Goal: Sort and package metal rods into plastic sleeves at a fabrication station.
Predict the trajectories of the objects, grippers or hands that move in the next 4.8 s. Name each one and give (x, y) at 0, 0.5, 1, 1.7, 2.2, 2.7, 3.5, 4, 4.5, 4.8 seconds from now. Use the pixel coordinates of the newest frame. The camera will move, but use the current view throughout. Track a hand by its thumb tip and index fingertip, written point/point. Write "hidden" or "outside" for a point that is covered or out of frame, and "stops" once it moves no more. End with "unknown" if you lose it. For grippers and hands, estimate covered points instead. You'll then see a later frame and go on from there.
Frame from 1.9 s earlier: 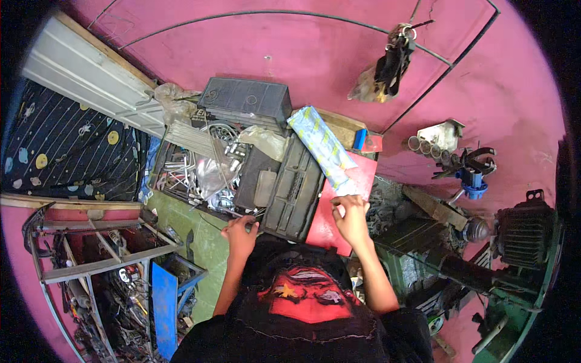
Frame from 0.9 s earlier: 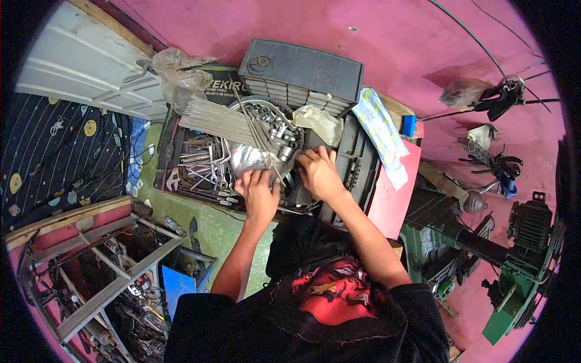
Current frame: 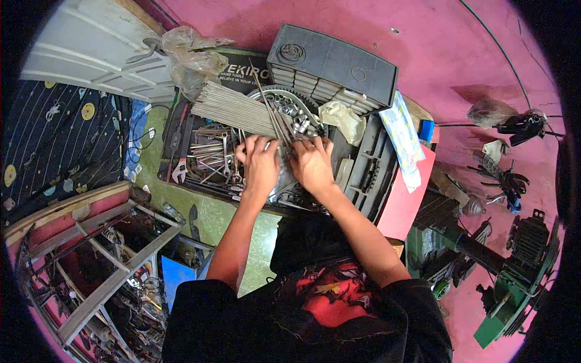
metal spring calipers: (283, 129) (289, 132) (288, 130) (336, 162) (404, 194) (438, 209) (501, 202) (549, 181) (543, 151) (529, 137)
left hand: (275, 154)/(278, 142) (281, 131)/(282, 118) (276, 116)/(276, 108) (328, 150)/(328, 139) (390, 183)/(399, 175) (405, 221)/(402, 212) (454, 218)/(452, 209) (498, 204)/(500, 195) (494, 180)/(495, 170) (479, 160)/(477, 149)
right hand: (293, 155)/(298, 148) (294, 148)/(301, 137) (296, 151)/(303, 134) (334, 181)/(341, 173) (372, 209)/(379, 205) (403, 223)/(407, 221) (458, 213)/(462, 206) (503, 198)/(505, 188) (497, 173)/(498, 164) (483, 160)/(484, 153)

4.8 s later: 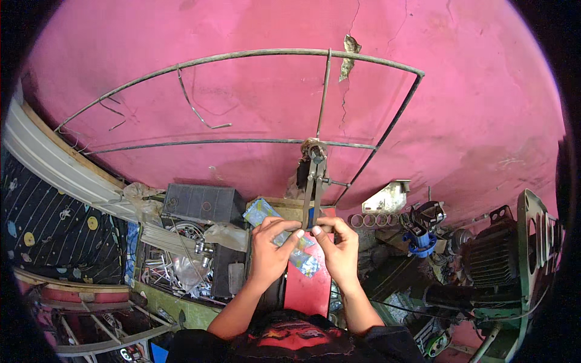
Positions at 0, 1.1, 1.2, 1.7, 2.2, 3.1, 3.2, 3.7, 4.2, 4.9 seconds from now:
left hand: (301, 235)/(297, 226) (254, 330)/(242, 317) (252, 335)/(241, 323) (246, 326)/(239, 312) (213, 321)/(208, 309) (213, 325)/(205, 312) (213, 324)/(205, 311) (199, 307)/(195, 296) (187, 293)/(187, 284) (227, 269)/(236, 261)
right hand: (312, 231)/(315, 223) (314, 278)/(311, 274) (312, 278)/(308, 274) (313, 301)/(312, 298) (266, 325)/(271, 317) (283, 284)/(286, 276) (282, 284)/(286, 276) (245, 295)/(248, 286) (231, 284)/(241, 272) (229, 287)/(236, 282)

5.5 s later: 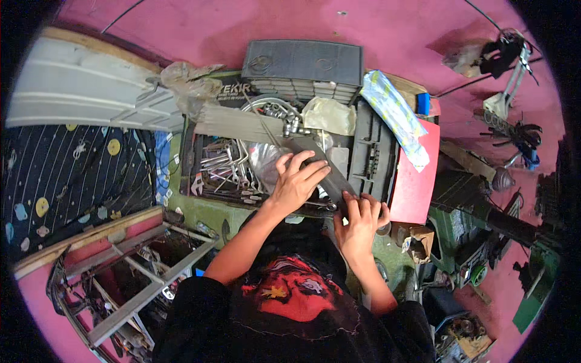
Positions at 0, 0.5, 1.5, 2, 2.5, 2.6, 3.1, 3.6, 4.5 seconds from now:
long flat black case: (327, 176) (261, 186) (199, 151) (205, 143) (202, 144) (198, 142) (195, 155) stops
translucent plastic sleeve: (329, 116) (329, 116) (329, 116) (329, 116) (329, 116) (329, 116) (329, 116) (328, 115) (326, 139)
left hand: (318, 181)/(326, 170) (248, 200)/(249, 186) (208, 168)/(197, 161) (216, 153)/(209, 150) (210, 158)/(206, 155) (212, 159)/(208, 155) (279, 159)/(282, 148) (304, 130)/(309, 123) (295, 146)/(300, 138)
right hand: (339, 216)/(347, 193) (293, 205)/(282, 185) (204, 144)/(203, 138) (204, 161)/(202, 150) (270, 180)/(262, 166) (290, 182)/(284, 169) (353, 169)/(356, 159) (349, 136)/(345, 130) (358, 163)/(357, 156)

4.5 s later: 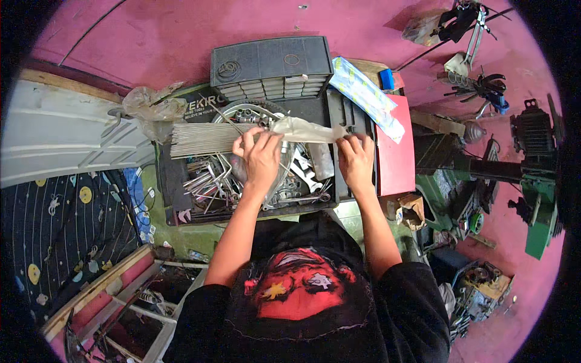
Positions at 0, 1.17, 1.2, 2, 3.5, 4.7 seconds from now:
translucent plastic sleeve: (309, 131) (356, 175) (355, 176) (353, 177) (361, 162) (353, 169)
left hand: (277, 146)/(281, 137) (323, 192)/(327, 187) (323, 194)/(326, 187) (327, 174)/(324, 166) (319, 180)/(320, 172) (321, 191)/(323, 186)
right hand: (342, 148)/(340, 141) (377, 190)/(376, 182) (376, 191)/(375, 183) (371, 165)/(371, 156) (390, 175)/(389, 172) (374, 175)/(375, 167)

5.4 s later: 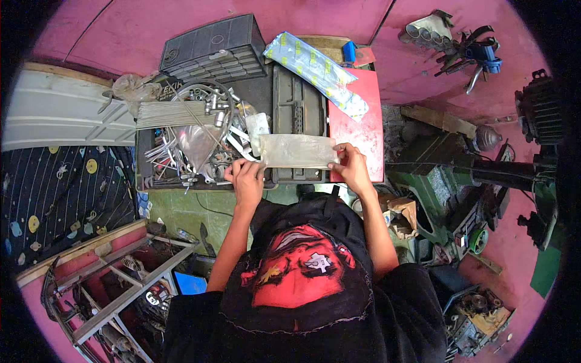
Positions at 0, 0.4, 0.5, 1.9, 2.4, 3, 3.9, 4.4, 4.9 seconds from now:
thin metal rod: (202, 127) (202, 127) (202, 127) (202, 127) (202, 127) (202, 127) (202, 127) (202, 127) (199, 105)
left hand: (262, 172)/(261, 167) (262, 172)/(260, 167) (261, 172)/(260, 167) (268, 149)/(269, 143) (267, 150)/(269, 141) (225, 193)/(222, 187) (193, 151)/(189, 142) (215, 131)/(210, 128) (219, 127)/(219, 127)
right hand: (329, 166)/(337, 151) (334, 164)/(340, 157) (335, 162)/(341, 158) (337, 153)/(337, 142) (340, 148)/(342, 139) (336, 158)/(336, 148) (234, 144)/(227, 136) (210, 110)/(205, 109) (201, 109)/(205, 108)

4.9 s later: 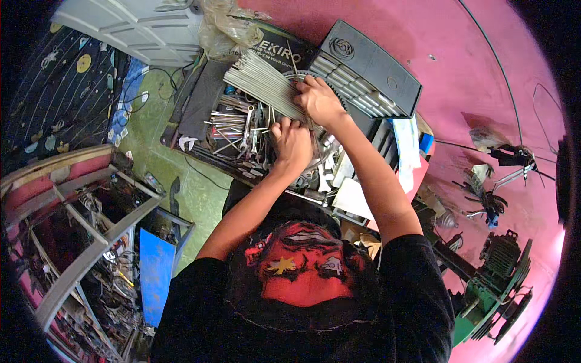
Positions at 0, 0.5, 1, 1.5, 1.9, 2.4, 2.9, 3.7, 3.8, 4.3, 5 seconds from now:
thin metal rod: (301, 96) (305, 102) (305, 101) (301, 95) (277, 138) (317, 162) (397, 189) (393, 189) (391, 187) (383, 180) (361, 208)
left hand: (309, 133)/(306, 131) (317, 135)/(312, 133) (320, 135)/(311, 130) (267, 152)/(266, 143) (238, 148)/(243, 138) (301, 160)/(298, 153) (408, 197)/(408, 191) (412, 197)/(412, 192) (408, 195)/(408, 191) (405, 195)/(405, 193) (345, 193)/(349, 190)
right hand: (304, 104)/(305, 104) (307, 102)/(307, 103) (307, 105)/(308, 103) (299, 122)/(292, 112) (297, 148)/(292, 135) (326, 169)/(330, 162) (373, 180)/(379, 178) (371, 177)/(375, 171) (368, 176)/(372, 170) (366, 175)/(369, 169) (376, 228)/(377, 223)

